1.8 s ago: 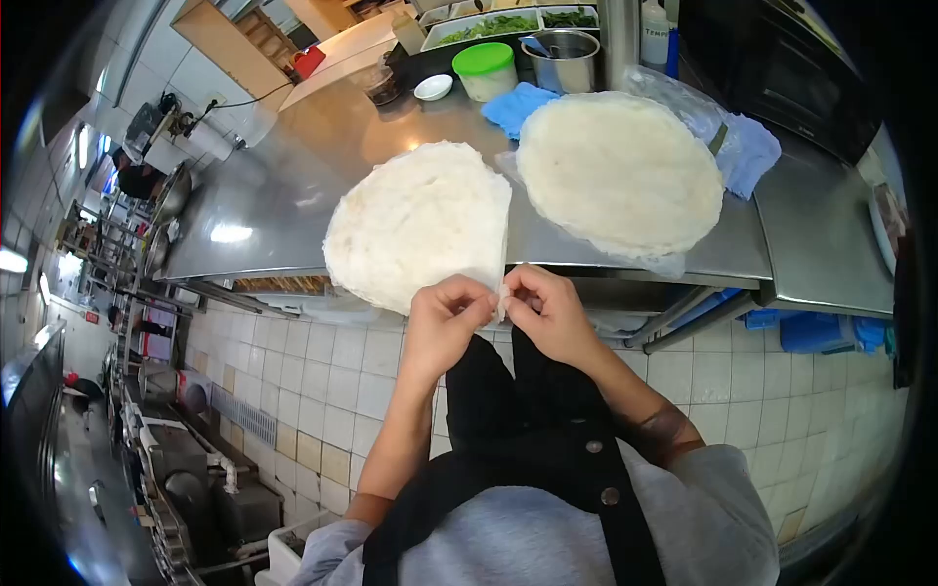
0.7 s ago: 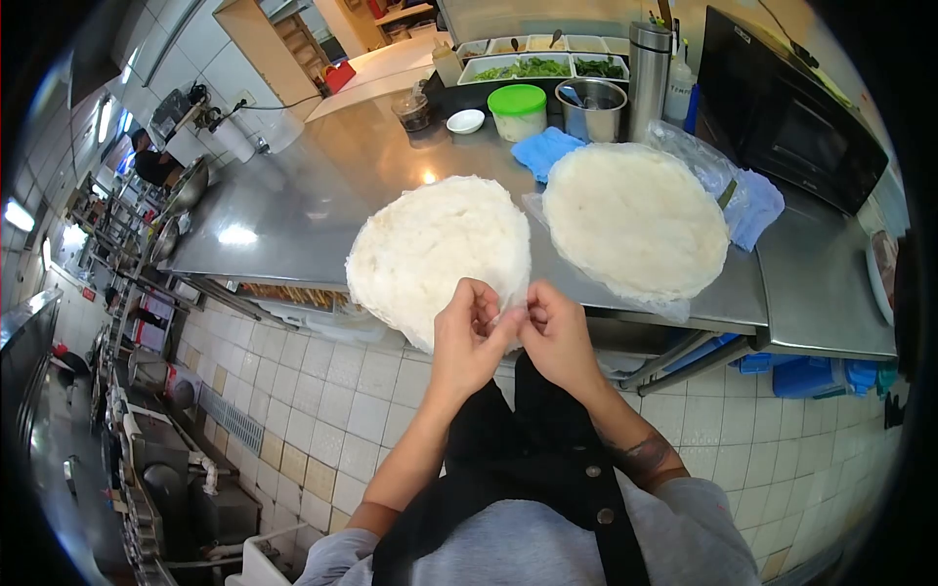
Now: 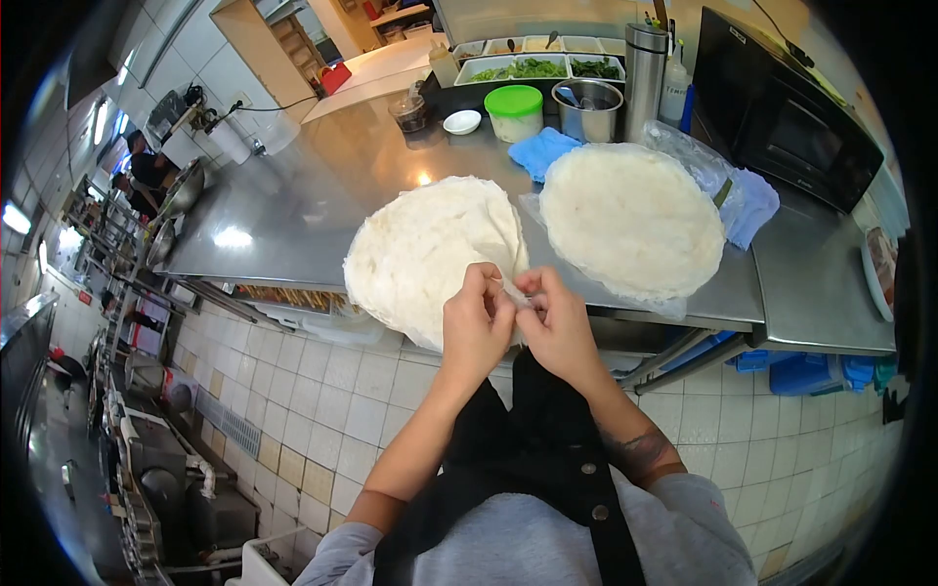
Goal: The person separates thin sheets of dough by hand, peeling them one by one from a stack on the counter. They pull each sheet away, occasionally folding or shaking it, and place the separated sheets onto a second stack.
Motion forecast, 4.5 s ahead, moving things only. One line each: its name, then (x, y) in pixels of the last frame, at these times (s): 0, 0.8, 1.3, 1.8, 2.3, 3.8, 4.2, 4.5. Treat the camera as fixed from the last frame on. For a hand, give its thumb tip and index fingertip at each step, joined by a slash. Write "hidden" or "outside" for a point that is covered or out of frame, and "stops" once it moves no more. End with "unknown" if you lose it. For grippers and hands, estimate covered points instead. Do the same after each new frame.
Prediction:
thin translucent dough sheet: (501, 261) (513, 283) (503, 264) (519, 291) (525, 286) (478, 324) (465, 310) (466, 329)
thin translucent dough sheet: (495, 256) (506, 281) (494, 259) (510, 291) (511, 292) (468, 327) (452, 319) (458, 334)
left hand: (506, 290)/(501, 288) (500, 292)/(502, 282) (509, 281)/(501, 272) (481, 283)/(480, 277) (478, 289)/(473, 268) (437, 271)/(430, 262) (406, 290)/(406, 293) (422, 288)/(419, 289)
right hand: (520, 299)/(525, 294) (535, 274)/(530, 262) (527, 279)/(520, 266) (541, 266)/(533, 259) (544, 244)/(546, 241) (457, 269)/(447, 250) (462, 251)/(470, 246) (441, 292)/(446, 270)

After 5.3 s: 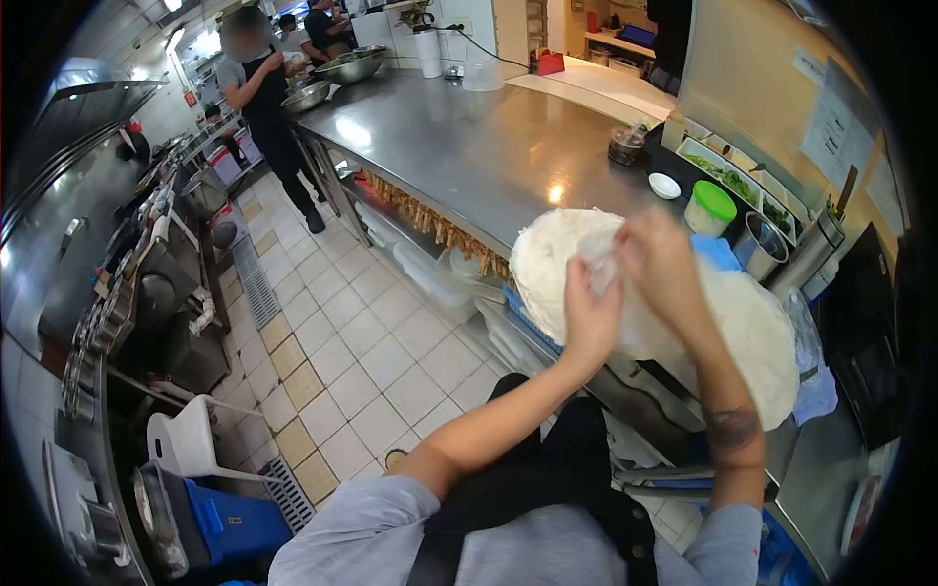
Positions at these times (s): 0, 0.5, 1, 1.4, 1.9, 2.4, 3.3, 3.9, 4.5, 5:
thin translucent dough sheet: (638, 308) (613, 338) (605, 332) (601, 331) (602, 323) (606, 320) (605, 309) (610, 310) (609, 307) (609, 318)
thin translucent dough sheet: (627, 311) (598, 341) (597, 330) (593, 330) (594, 324) (595, 317) (595, 309) (599, 310) (600, 309) (598, 317)
left hand: (618, 280)/(604, 258) (581, 299)/(578, 288) (573, 302)/(570, 289) (579, 283)/(571, 274) (569, 282)/(567, 280) (578, 269)/(579, 263) (597, 258)/(593, 251) (587, 260)/(576, 262) (591, 246)/(586, 245) (601, 249)/(597, 247)
right hand: (625, 248)/(628, 238) (590, 294)/(593, 290) (601, 286)/(600, 276) (598, 284)/(598, 275) (617, 273)/(617, 260) (596, 270)/(599, 262) (612, 263)/(613, 250) (627, 260)/(634, 249) (628, 251)/(630, 242) (616, 250)/(614, 241)

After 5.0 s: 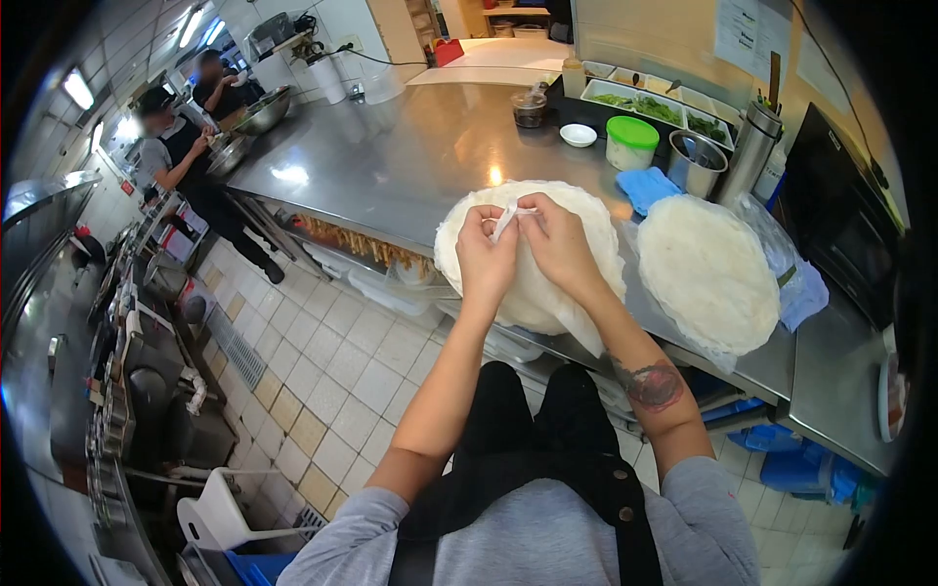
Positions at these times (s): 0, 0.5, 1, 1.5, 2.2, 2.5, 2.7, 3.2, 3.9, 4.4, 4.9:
thin translucent dough sheet: (539, 286) (544, 278) (547, 285) (550, 275) (553, 277) (550, 280) (552, 285) (551, 272) (552, 275) (552, 268) (553, 223)
thin translucent dough sheet: (528, 289) (529, 284) (532, 290) (532, 288) (537, 290) (536, 290) (539, 291) (533, 281) (539, 284) (540, 286) (539, 257)
left hand: (510, 220)/(506, 220) (501, 223)/(493, 224) (510, 220)/(505, 221) (516, 228)/(507, 229) (514, 231)/(500, 229) (525, 231)/(516, 227) (523, 218)/(513, 222) (502, 218)/(495, 222) (505, 222)/(494, 221) (539, 222)/(528, 215) (529, 223)/(521, 208)
right hand: (523, 217)/(521, 208) (550, 202)/(557, 202) (529, 223)/(534, 208) (549, 205)/(553, 201) (553, 217)/(566, 210) (540, 223)/(549, 203) (532, 228)/(539, 213) (565, 211)/(568, 205) (551, 216)/(554, 201) (551, 199)/(553, 190) (534, 208)/(537, 195)

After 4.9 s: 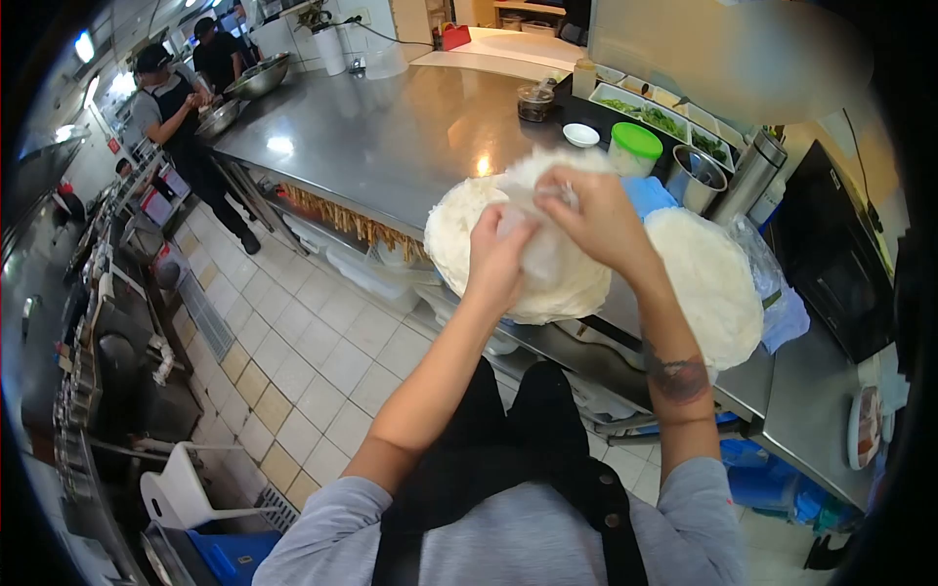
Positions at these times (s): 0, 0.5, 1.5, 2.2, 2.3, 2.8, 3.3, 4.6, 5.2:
thin translucent dough sheet: (557, 220) (567, 251) (597, 223) (662, 227) (661, 239) (673, 188) (696, 279) (738, 287) hidden
thin translucent dough sheet: (539, 252) (558, 273) (529, 273) (468, 284) (426, 296) (454, 317) (465, 325) (580, 357) (694, 302)
left hand: (533, 216)/(524, 200) (539, 229)/(539, 229) (511, 233)/(518, 222) (425, 239)/(431, 237) (392, 242)/(402, 240) (445, 273)/(450, 278) (481, 282)/(484, 285) (643, 342)/(648, 332) (731, 203)/(723, 203)
right hand: (542, 202)/(546, 189) (556, 224)/(551, 209) (618, 171)/(620, 165) (702, 174)/(705, 166) (700, 180)/(706, 171) (740, 154)/(726, 160) (744, 271)/(743, 262) (717, 364)/(720, 324) (778, 303)/(764, 294)

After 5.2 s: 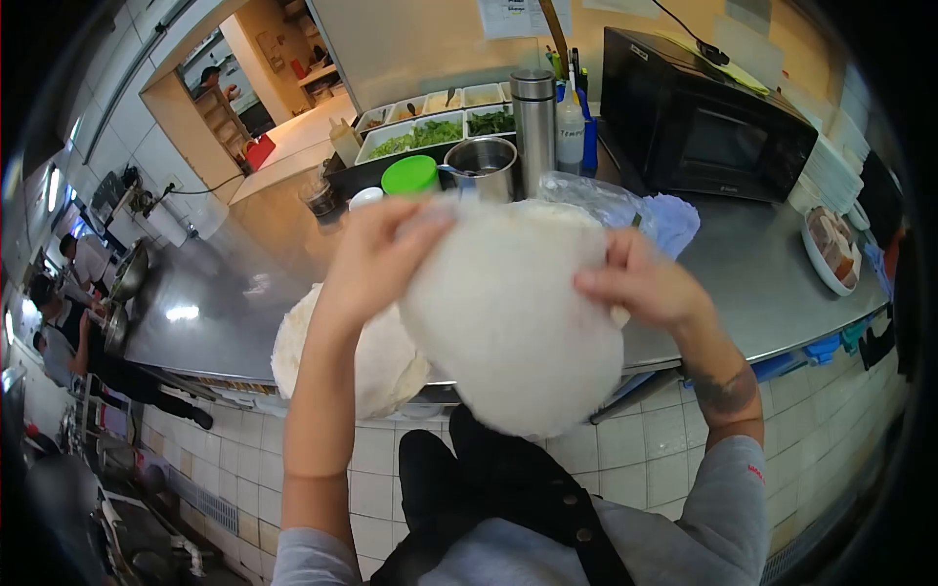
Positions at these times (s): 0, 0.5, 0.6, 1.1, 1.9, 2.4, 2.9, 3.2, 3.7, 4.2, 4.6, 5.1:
thin translucent dough sheet: (513, 315) (541, 282) (538, 281) (539, 266) (527, 282) stops
thin translucent dough sheet: hidden hidden hidden hidden hidden (319, 400) (323, 372) (321, 388) (321, 396) (316, 389) stops
bunch of round dough sheets: hidden hidden hidden (341, 359) (336, 362) (321, 371) (323, 356) (325, 356) (323, 358) (325, 360) (330, 359) (333, 360)
left hand: (443, 222)/(447, 221) (525, 307)/(512, 258) (549, 334)/(535, 284) (560, 340)/(547, 300) (351, 419)/(352, 410) (323, 415)/(322, 404) (311, 400)/(320, 391) (315, 404)/(323, 389) (293, 385)/(295, 381) (301, 392)/(296, 404) (285, 364)/(266, 354) (283, 360)/(279, 352)
right hand: (580, 280)/(562, 276) (578, 240)/(581, 232) (579, 235)/(583, 226) (587, 235)/(590, 222) (527, 276)/(518, 253) (335, 407)/(339, 396) (337, 408)/(343, 400) (341, 384)/(347, 382) (331, 387)/(341, 380) (325, 336)/(341, 335) (325, 361)/(327, 346) (307, 342)/(303, 334)

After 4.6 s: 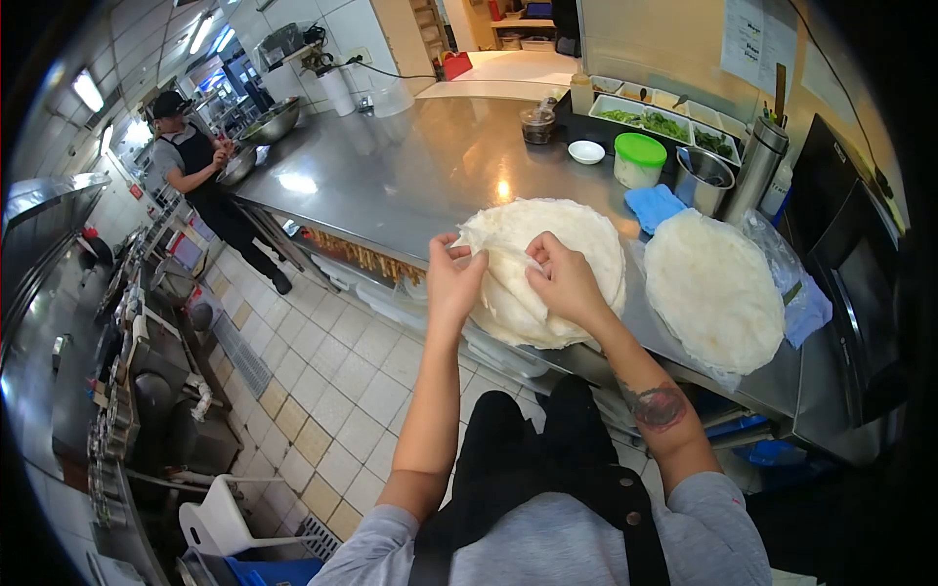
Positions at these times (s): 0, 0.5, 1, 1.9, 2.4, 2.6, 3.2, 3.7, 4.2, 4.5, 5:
thin translucent dough sheet: (506, 293) (504, 288) (501, 285) (507, 290) (501, 273) (497, 278) (474, 275) (426, 318) (382, 346) (317, 391) (390, 409)
bunch of round dough sheets: (528, 270) (528, 273) (528, 268) (540, 268) (549, 254) (547, 261) (548, 262) (549, 278) (551, 282) (554, 279) (526, 247)
left hand: (480, 253)/(457, 236) (479, 249)/(475, 240) (483, 242)/(471, 230) (504, 224)/(500, 210) (481, 220)/(477, 225) (491, 220)/(481, 214) (441, 218)/(439, 220) (348, 286)/(352, 284) (304, 341)/(307, 338) (326, 384)/(325, 389) (372, 392)/(372, 398)
right hand: (529, 268)/(536, 256) (516, 244)/(511, 234) (537, 245)/(532, 233) (527, 236)/(531, 221) (579, 211)/(580, 207) (563, 224)/(560, 206) (576, 212)/(570, 202) (606, 218)/(591, 208) (623, 218)/(603, 215) (595, 223)/(585, 216) (578, 206)/(592, 184)

